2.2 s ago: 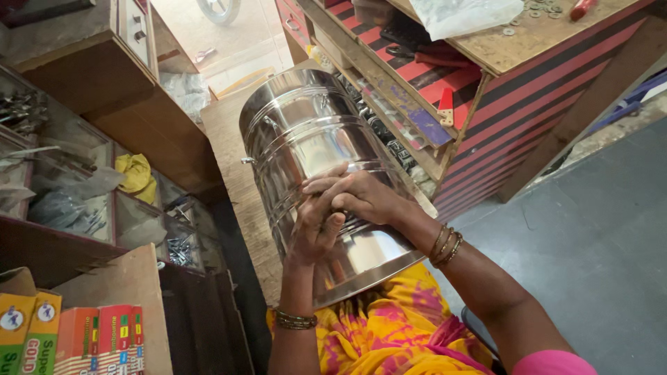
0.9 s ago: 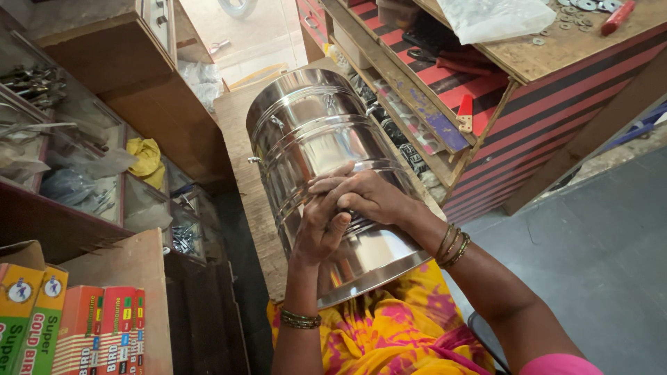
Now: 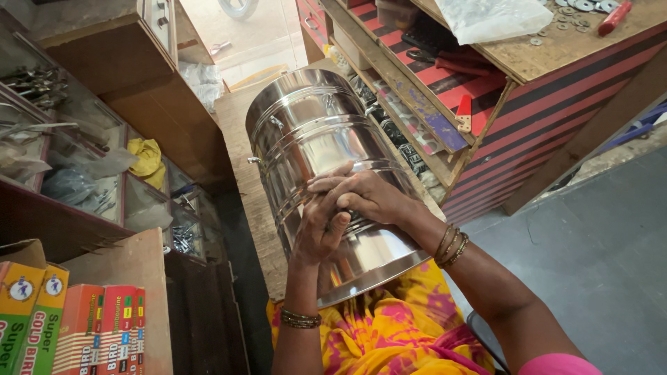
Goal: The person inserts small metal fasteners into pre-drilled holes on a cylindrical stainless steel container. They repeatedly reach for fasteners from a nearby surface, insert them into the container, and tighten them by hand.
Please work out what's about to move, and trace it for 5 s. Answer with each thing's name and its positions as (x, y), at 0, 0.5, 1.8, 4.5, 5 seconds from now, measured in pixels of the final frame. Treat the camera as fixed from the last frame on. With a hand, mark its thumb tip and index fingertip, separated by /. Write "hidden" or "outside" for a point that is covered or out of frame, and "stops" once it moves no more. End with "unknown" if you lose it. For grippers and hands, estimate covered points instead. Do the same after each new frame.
stainless steel cylindrical container: (332, 184) (331, 181) (333, 171) (333, 161) (335, 163)
left hand: (347, 213)/(354, 176) (355, 203)/(331, 148) (369, 196)/(361, 163) (358, 184)/(354, 159) (359, 185)/(354, 161)
right hand: (340, 201)/(318, 188) (359, 139)/(348, 119) (511, 9)/(507, 15) unknown

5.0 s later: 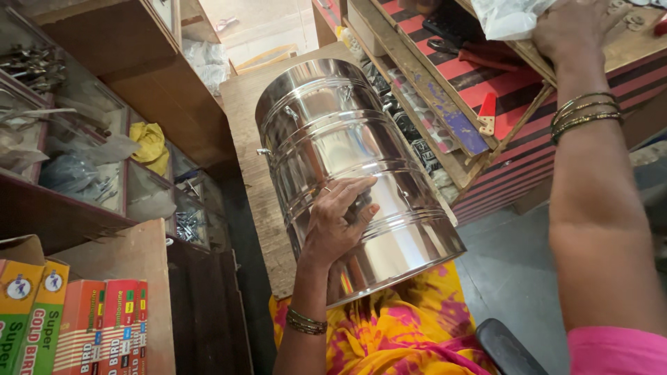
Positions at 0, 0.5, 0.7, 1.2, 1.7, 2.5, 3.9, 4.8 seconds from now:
stainless steel cylindrical container: (351, 179) (352, 182) (352, 187) (346, 199) (350, 200) (335, 184) stops
small metal bolt: hidden hidden hidden hidden (327, 166) (331, 181) stops
left hand: (377, 205)/(373, 179) (374, 202)/(371, 178) (374, 201)/(371, 178) (373, 203)/(371, 180) (333, 182)/(325, 163) (330, 185)/(318, 166) (331, 188)/(323, 172) (330, 188)/(323, 173)
right hand: (553, 17)/(567, 1) (556, 16)/outside (559, 15)/(570, 12) (521, 42)/(532, 45) (337, 169)/(333, 171) (345, 175)/(336, 164) (350, 171)/(342, 168) (350, 175)/(340, 168)

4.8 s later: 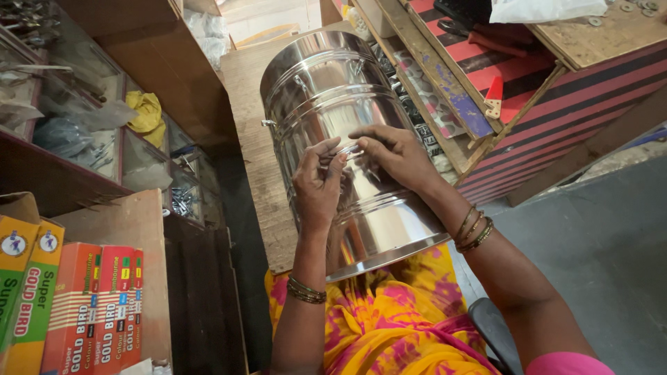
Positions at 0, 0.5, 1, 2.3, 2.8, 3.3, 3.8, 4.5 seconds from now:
small metal bolt: (348, 147) (347, 146) (347, 148) (345, 148) (333, 147) (320, 187) hidden hidden
left hand: (344, 155)/(338, 140) (342, 154)/(336, 140) (344, 155)/(338, 141) (341, 153)/(335, 141) (329, 150)/(322, 140) (312, 187)/(306, 170) (333, 183)/(332, 162) (343, 187)/(340, 179)

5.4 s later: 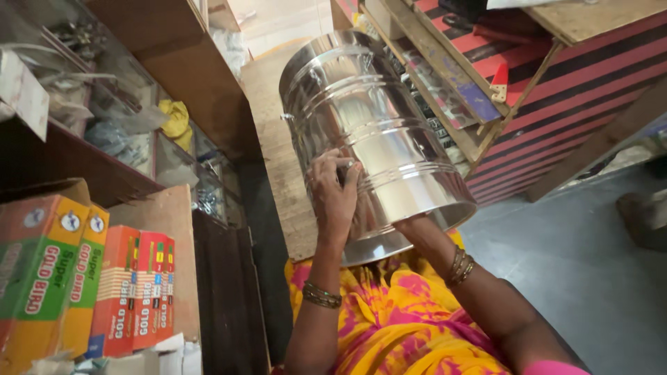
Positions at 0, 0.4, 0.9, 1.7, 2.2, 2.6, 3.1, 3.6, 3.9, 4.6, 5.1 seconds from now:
right hand: (385, 178)/(373, 167) (378, 180)/(369, 168) (384, 180)/(369, 172) (388, 180)/(368, 176) (386, 182)/(365, 178) (384, 182)/(364, 178) (384, 185)/(365, 181) (382, 186)/(364, 182) (382, 185)/(365, 181) (380, 185)/(364, 181) (384, 183)/(369, 179)

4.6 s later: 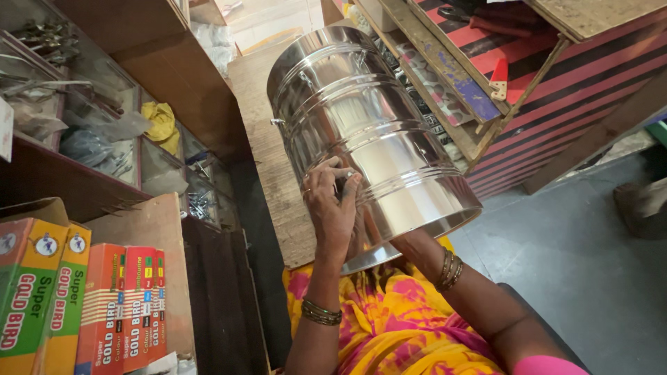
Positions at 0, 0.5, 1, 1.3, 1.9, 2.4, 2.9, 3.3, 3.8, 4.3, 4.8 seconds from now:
left hand: (358, 176)/(347, 175) (358, 178)/(348, 174) (357, 178)/(346, 176) (356, 177)/(346, 175) (350, 177)/(343, 170) (353, 178)/(349, 172) (352, 179)/(348, 171) (352, 180)/(347, 172) (352, 180)/(349, 173) (350, 178)/(348, 172) (404, 185)/(384, 158)
right hand: (381, 192)/(364, 187) (385, 189)/(369, 185) (387, 190)/(370, 188) (385, 192)/(369, 186) (379, 198)/(367, 193) (374, 207)/(367, 203) (377, 207)/(369, 192) (371, 202)/(361, 188) (376, 197)/(363, 186) (401, 234)/(401, 235) (470, 202)/(486, 159)

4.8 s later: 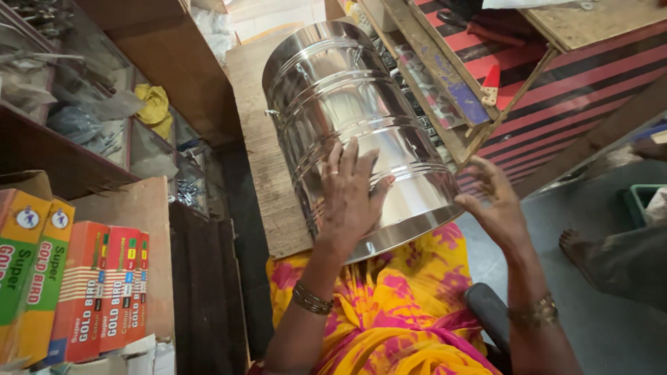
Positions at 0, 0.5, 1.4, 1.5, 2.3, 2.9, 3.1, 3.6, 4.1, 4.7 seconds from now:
stainless steel cylindrical container: (354, 138) (355, 141) (327, 145) (325, 143) (335, 145) (341, 151) (341, 151) (343, 150) (340, 144) (345, 144)
left hand: (392, 177)/(375, 149) (372, 182)/(348, 146) (297, 211)/(282, 182) (296, 210)/(279, 181) (380, 221)/(343, 176) (377, 224)/(343, 180) stops
right hand: (455, 199)/(473, 159) (438, 185)/(441, 160) (400, 193)/(381, 182) (392, 190)/(379, 178) (455, 139)/(447, 114) (560, 10)/outside outside outside outside outside

